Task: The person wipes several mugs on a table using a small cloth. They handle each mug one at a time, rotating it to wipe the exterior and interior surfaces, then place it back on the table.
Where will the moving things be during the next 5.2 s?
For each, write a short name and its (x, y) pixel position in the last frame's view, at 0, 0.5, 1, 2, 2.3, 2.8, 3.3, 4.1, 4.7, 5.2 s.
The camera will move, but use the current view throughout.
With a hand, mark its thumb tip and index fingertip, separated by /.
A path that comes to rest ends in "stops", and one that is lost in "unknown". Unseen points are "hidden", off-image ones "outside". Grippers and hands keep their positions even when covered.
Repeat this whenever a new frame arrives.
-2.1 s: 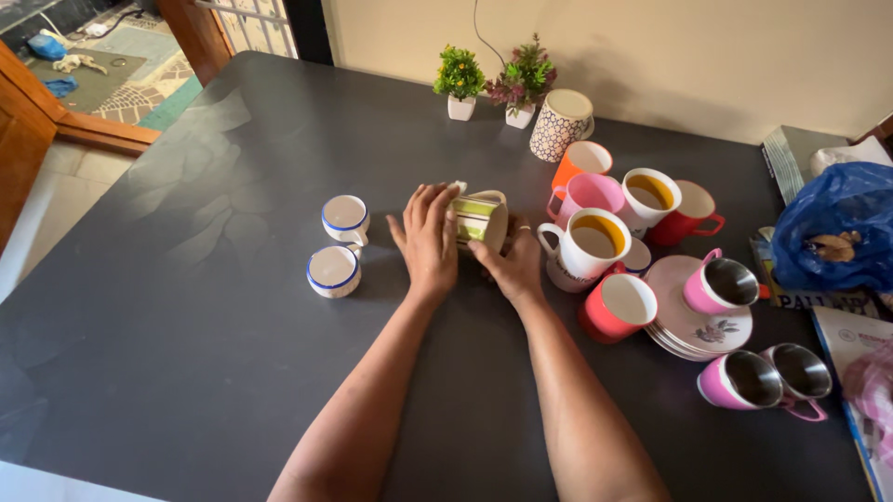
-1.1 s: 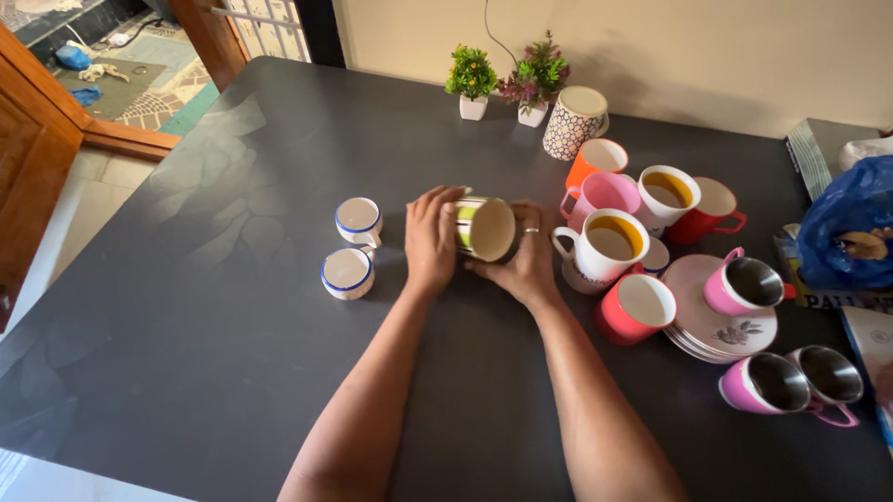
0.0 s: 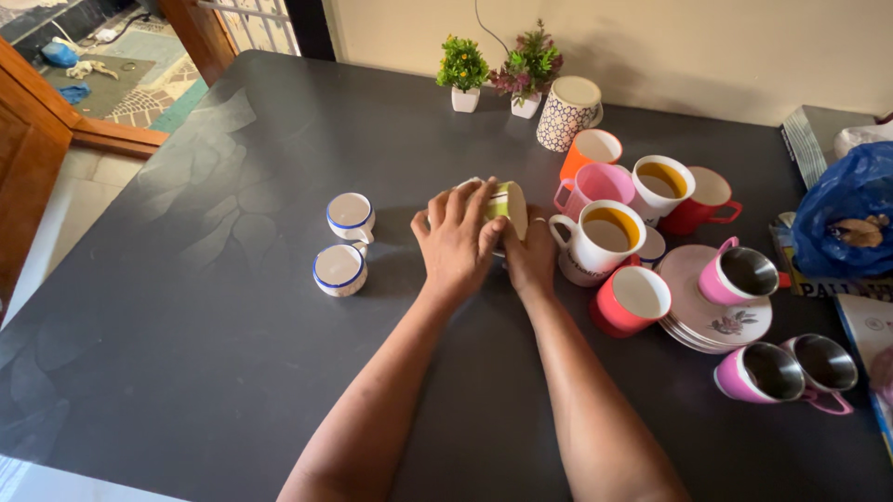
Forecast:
green striped mug: (498, 212) (498, 220) (493, 225) (490, 225) (493, 226) (491, 226) (493, 214) (465, 233) (485, 218) (467, 227)
small white cloth: hidden (466, 190) (456, 185) (440, 221) (445, 229) (451, 228) (457, 252) (455, 222) (453, 192) hidden
left hand: (502, 219)/(489, 181) (504, 217)/(488, 181) (476, 211)/(461, 175) (450, 208)/(456, 208) (468, 217)/(445, 236) (471, 214)/(461, 237) (446, 207)/(472, 214) (441, 210)/(466, 204) (460, 202)/(454, 182) (512, 246)/(492, 244)
right hand: (504, 220)/(512, 210) (476, 245)/(504, 192) (477, 255)/(512, 204) (502, 263)/(518, 200) (503, 262)/(522, 196) (502, 263)/(521, 196) (475, 252)/(536, 178) (458, 267)/(494, 193) (488, 250)/(508, 192) (474, 257)/(489, 201)

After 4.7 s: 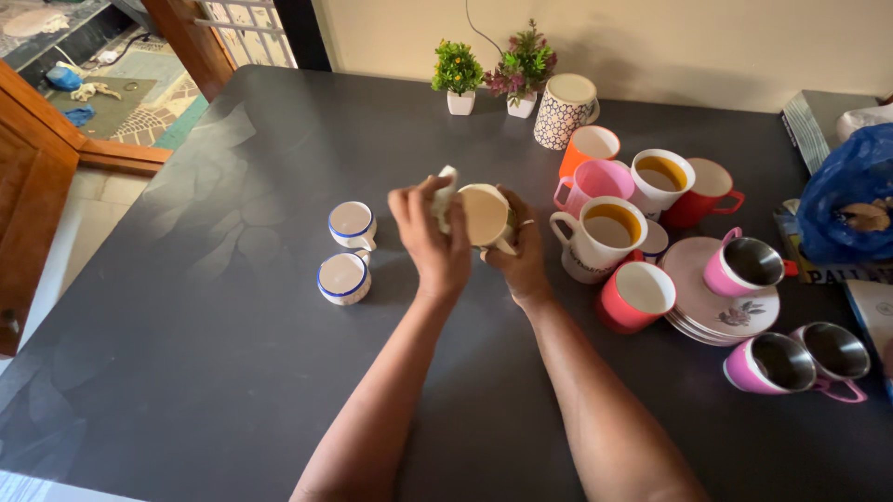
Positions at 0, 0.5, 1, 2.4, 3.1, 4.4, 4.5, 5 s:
green striped mug: (480, 218) (461, 226) (491, 222) (506, 234) (507, 237) (502, 233) (508, 234) (505, 244)
left hand: (453, 202)/(445, 183) (508, 244)/(488, 242) (486, 244)/(505, 213) (505, 273)/(521, 240) (530, 273)/(537, 233) (533, 247)/(524, 229) (546, 265)/(530, 250) (506, 281)/(502, 260)
right hand: (484, 249)/(502, 190) (470, 256)/(482, 200) (536, 207)/(516, 185) (542, 206)/(515, 194) (545, 207)/(518, 192) (546, 204)/(511, 200) (550, 204)/(515, 200) (540, 216)/(526, 181)

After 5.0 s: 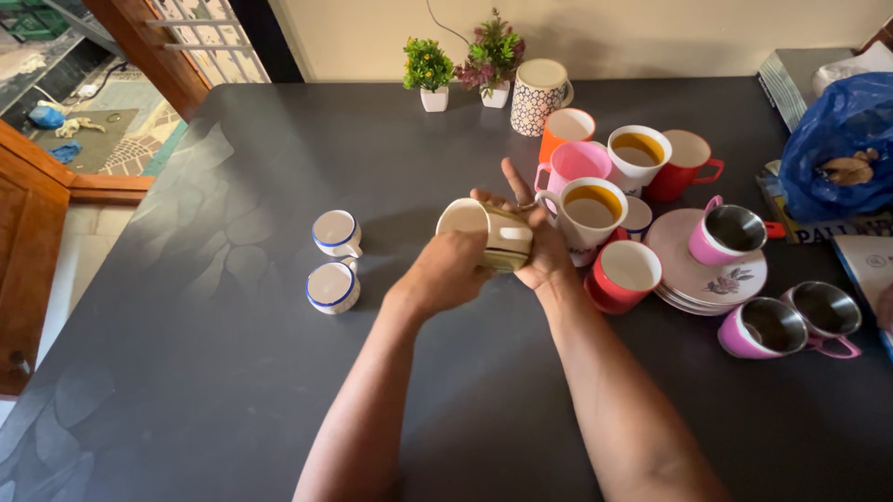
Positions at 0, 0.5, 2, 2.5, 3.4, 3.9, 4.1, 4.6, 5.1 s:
green striped mug: (486, 234) (471, 233) (451, 240) (457, 215) (459, 237) (472, 236) (466, 251) (462, 259) (474, 226)
small white cloth: hidden (451, 204) (399, 206) (431, 205) (442, 197) (434, 205) (464, 209) (436, 238) (444, 184)
left hand: (490, 271)/(484, 251) (472, 225)/(463, 185) (415, 210)/(423, 189) (448, 206)/(441, 193) (443, 199)/(444, 177) (450, 205)/(454, 196) (457, 213)/(465, 198) (452, 255)/(466, 232) (440, 196)/(441, 165)
right hand: (517, 203)/(501, 169) (477, 260)/(471, 215) (476, 224)/(450, 208) (442, 242)/(478, 183) (444, 262)/(446, 205) (505, 226)/(456, 215) (453, 254)/(445, 222) (475, 263)/(441, 227) (498, 216)/(468, 208)

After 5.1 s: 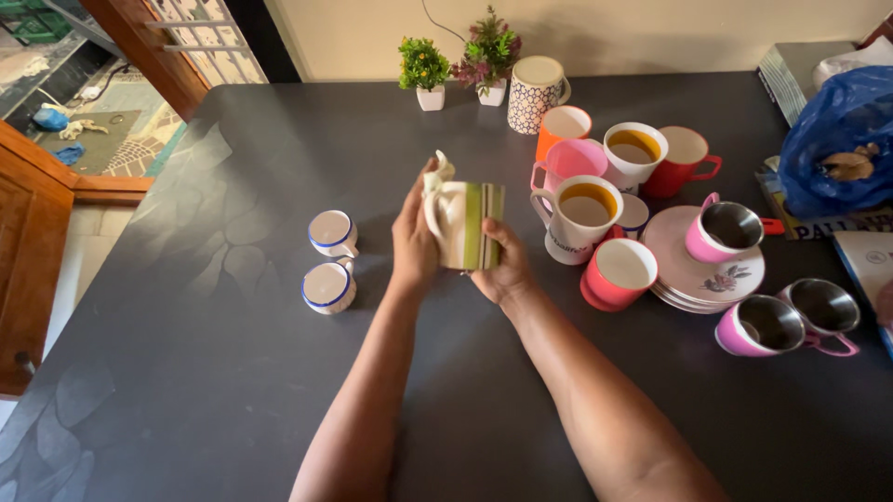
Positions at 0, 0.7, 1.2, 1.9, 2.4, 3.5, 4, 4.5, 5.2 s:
green striped mug: (467, 224) (492, 209) (482, 220) (491, 208) (463, 223) (470, 216) (476, 209) (471, 231) (489, 220)
small white cloth: (437, 183) (454, 209) (451, 230) (437, 223) (411, 204) hidden hidden (441, 190) (465, 209)
left hand: (433, 194)/(434, 163) (457, 220)/(452, 188) (440, 237)/(447, 184) (428, 219)/(437, 202) (409, 198)/(420, 210) (429, 209)/(435, 186) (492, 232)/(494, 191) (431, 196)/(438, 176) (472, 216)/(453, 195)
right hand: (491, 214)/(462, 206) (519, 202)/(484, 190) (511, 210)/(474, 197) (492, 212)/(497, 186) (451, 242)/(480, 185) (486, 211)/(473, 192) (538, 193)/(488, 175) (506, 210)/(477, 187) (531, 204)/(506, 188)

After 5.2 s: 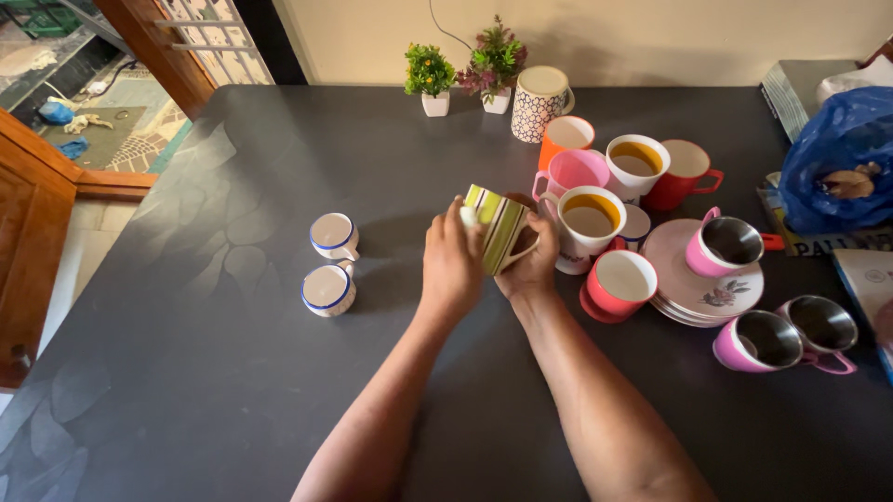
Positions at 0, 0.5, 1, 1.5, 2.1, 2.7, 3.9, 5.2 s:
green striped mug: (493, 229) (487, 233) (482, 226) (484, 235) (483, 242) (486, 237) (471, 242) (500, 221)
small white cloth: (469, 218) (454, 221) (489, 189) (460, 215) (460, 217) (437, 224) (402, 200) (450, 240)
left hand: (475, 225)/(457, 203) (477, 229)/(473, 206) (509, 247)/(508, 200) (474, 220)/(458, 189) (475, 225)/(445, 185) (437, 220)/(456, 213) (387, 195)/(386, 178) (456, 239)/(467, 230)
right hand: (535, 214)/(510, 198) (524, 201)/(512, 201) (544, 210)/(491, 192) (510, 219)/(480, 203) (491, 224)/(500, 201) (522, 215)/(508, 203) (510, 204)/(475, 198) (550, 201)/(504, 193)

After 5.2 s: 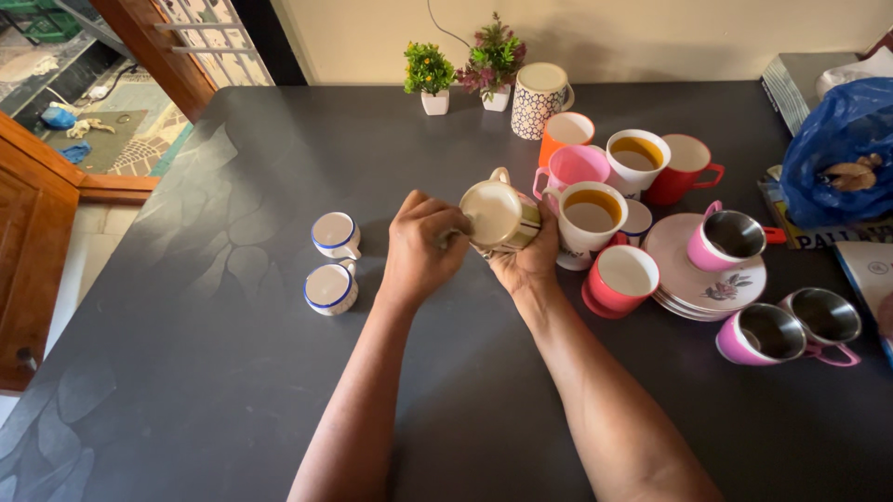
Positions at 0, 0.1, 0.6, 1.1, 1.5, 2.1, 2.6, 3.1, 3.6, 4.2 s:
green striped mug: (500, 216) (499, 218) (496, 221) (492, 223) (479, 226) (463, 217) (452, 224) (464, 218) (476, 216) (466, 223)
small white cloth: (449, 236) (458, 241) (454, 232) (445, 238) (421, 210) (439, 207) hidden hidden hidden (431, 206)
left hand: (455, 235)/(466, 225) (465, 238)/(474, 230) (457, 229)/(460, 211) (459, 240)/(460, 226) (426, 204)/(424, 195) (445, 213)/(441, 187) (429, 215)/(437, 201) (425, 210)/(435, 199) (446, 227)/(444, 214) (430, 214)/(428, 199)
right hand: (549, 195)/(503, 188) (548, 197)/(502, 188) (536, 198)/(502, 187) (530, 200)/(504, 189) (520, 201)/(504, 188) (473, 214)/(490, 186) (455, 227)/(472, 187) (441, 237)/(488, 183) (468, 234)/(490, 184) (483, 252)/(479, 181)

